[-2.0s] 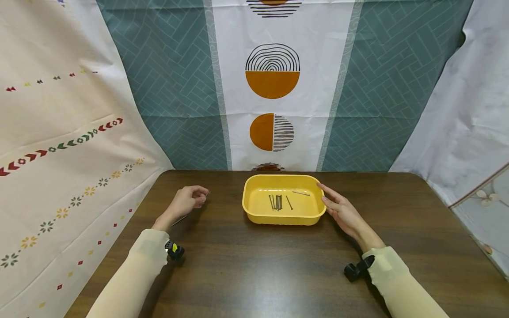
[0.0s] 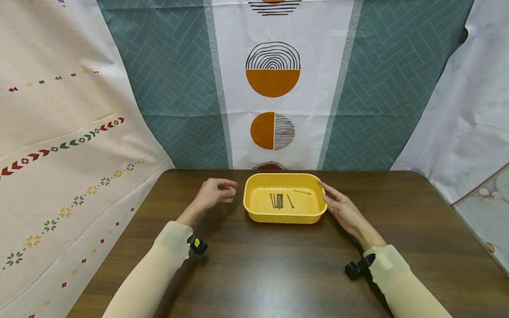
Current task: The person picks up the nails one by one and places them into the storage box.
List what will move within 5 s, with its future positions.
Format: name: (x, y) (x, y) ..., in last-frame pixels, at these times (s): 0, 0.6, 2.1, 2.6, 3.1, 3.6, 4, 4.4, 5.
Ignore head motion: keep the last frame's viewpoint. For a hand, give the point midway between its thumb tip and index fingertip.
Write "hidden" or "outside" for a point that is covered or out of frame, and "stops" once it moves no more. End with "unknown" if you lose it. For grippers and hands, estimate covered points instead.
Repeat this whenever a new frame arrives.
thin metal nail: (235, 187) (246, 187) (273, 183) (281, 188) (283, 191) (283, 195) (284, 197) (287, 200) (287, 200)
left hand: (233, 189) (243, 190) (272, 185) (280, 190) (283, 192) (284, 195) (285, 195) (282, 188) (264, 181)

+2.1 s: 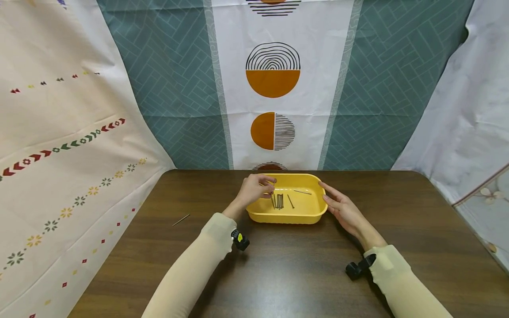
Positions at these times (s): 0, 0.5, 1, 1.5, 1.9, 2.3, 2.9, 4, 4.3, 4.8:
thin metal nail: (274, 184) (281, 188) (283, 192) (283, 196) (284, 197) (287, 201) stops
left hand: (273, 186) (280, 190) (284, 192) (284, 195) (285, 196) (282, 188) (264, 181) (212, 179) (207, 182) (192, 194)

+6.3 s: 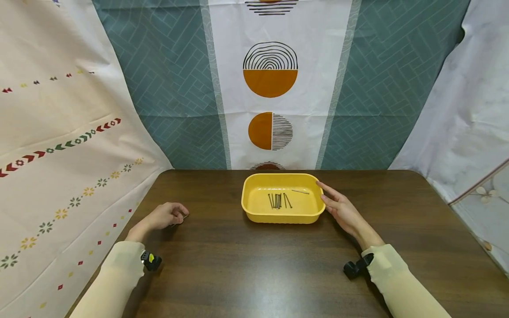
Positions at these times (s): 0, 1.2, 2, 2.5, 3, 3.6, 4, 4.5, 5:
thin metal nail: (185, 216) (202, 199) (220, 191) (230, 188) (242, 184) (255, 182) (263, 183) (272, 184) (279, 187)
left hand: (182, 219) (201, 199) (219, 193) (229, 189) (242, 185) (254, 183) (262, 184) (272, 185) (279, 188)

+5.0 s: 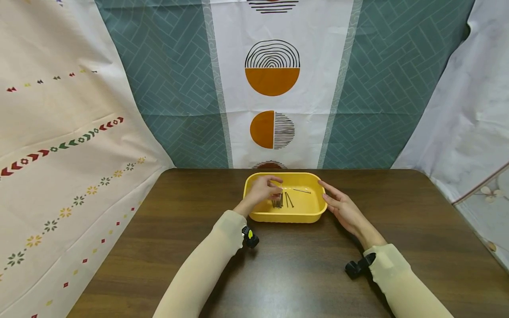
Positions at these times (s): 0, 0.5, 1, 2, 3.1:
thin metal nail: (281, 185) (284, 190) (285, 196) (286, 200) (286, 200)

